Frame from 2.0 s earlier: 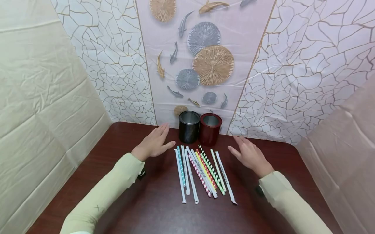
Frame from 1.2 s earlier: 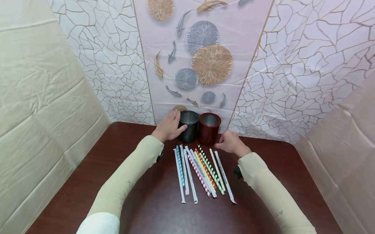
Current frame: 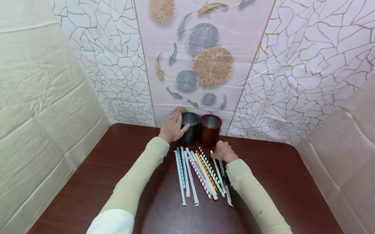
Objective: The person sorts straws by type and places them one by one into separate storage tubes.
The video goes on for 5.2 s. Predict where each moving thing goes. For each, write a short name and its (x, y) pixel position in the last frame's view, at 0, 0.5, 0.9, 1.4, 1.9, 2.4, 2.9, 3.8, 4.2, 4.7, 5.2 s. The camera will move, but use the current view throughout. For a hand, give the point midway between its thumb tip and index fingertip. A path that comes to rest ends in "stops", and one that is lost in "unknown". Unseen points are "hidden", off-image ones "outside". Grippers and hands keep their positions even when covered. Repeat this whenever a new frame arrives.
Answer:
pale cream straw: (218, 172) (218, 172) (218, 170) (218, 165) (220, 155) (215, 138) (204, 116) (196, 94) (194, 103) (190, 122) (190, 122)
right hand: (217, 155) (217, 155) (217, 153) (218, 148) (218, 139) (217, 120) (209, 98) (205, 85) (205, 95) (203, 100) (211, 100)

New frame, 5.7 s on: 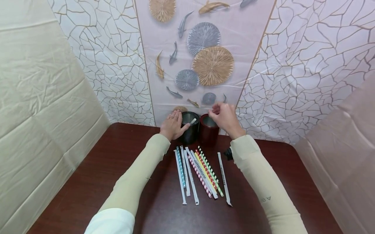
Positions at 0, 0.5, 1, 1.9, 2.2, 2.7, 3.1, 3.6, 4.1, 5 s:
black and white striped straw: (209, 165) (209, 165) (209, 165) (209, 165) (210, 165) (210, 164) (211, 163) (212, 158) (213, 148) (212, 107)
right hand: (214, 110) (213, 130) (210, 141) (208, 152) (208, 152) (208, 153) (208, 151) (210, 146) (211, 136) (214, 96)

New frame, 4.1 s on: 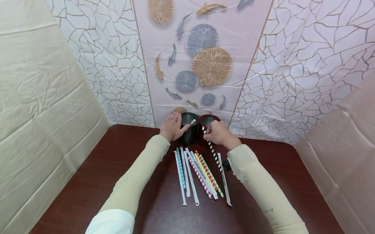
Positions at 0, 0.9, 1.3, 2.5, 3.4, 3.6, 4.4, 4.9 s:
black and white striped straw: (212, 149) (210, 107) (207, 96) (196, 119) stops
right hand: (211, 137) (213, 96) (212, 85) (205, 99) (211, 110) (211, 116) (211, 136) (210, 152)

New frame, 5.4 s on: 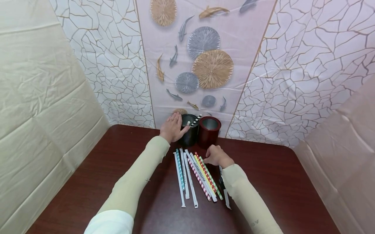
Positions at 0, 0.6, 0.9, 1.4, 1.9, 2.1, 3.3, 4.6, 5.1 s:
light green striped straw: (211, 178) (212, 177) (212, 177) (213, 175) (214, 169) (215, 165) (208, 123) (191, 121) (191, 121)
right hand: (210, 160) (209, 161) (209, 160) (208, 159) (210, 152) (210, 148) (209, 106) (206, 105) (211, 108)

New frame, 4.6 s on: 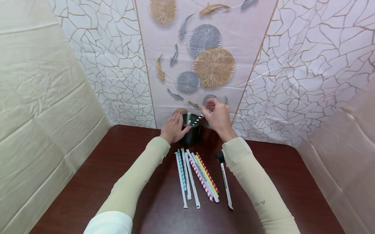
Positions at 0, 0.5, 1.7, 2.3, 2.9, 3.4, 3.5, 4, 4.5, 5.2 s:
red straw with white pattern: (207, 173) (207, 173) (207, 173) (207, 173) (209, 171) (209, 171) (209, 171) (209, 171) (212, 170) (215, 157)
right hand: (207, 105) (213, 108) (208, 147) (207, 158) (207, 158) (207, 157) (207, 157) (207, 158) (210, 156) (212, 143)

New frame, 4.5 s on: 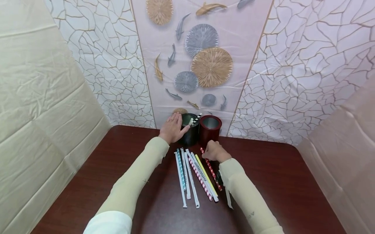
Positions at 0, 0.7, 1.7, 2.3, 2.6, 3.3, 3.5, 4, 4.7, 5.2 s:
red straw with white pattern: (211, 169) (214, 156) (209, 118) (199, 94) (196, 94) (189, 117) stops
right hand: (209, 156) (210, 142) (208, 102) (205, 83) (203, 86) (197, 97) (200, 97) (207, 99) (208, 116) (207, 129)

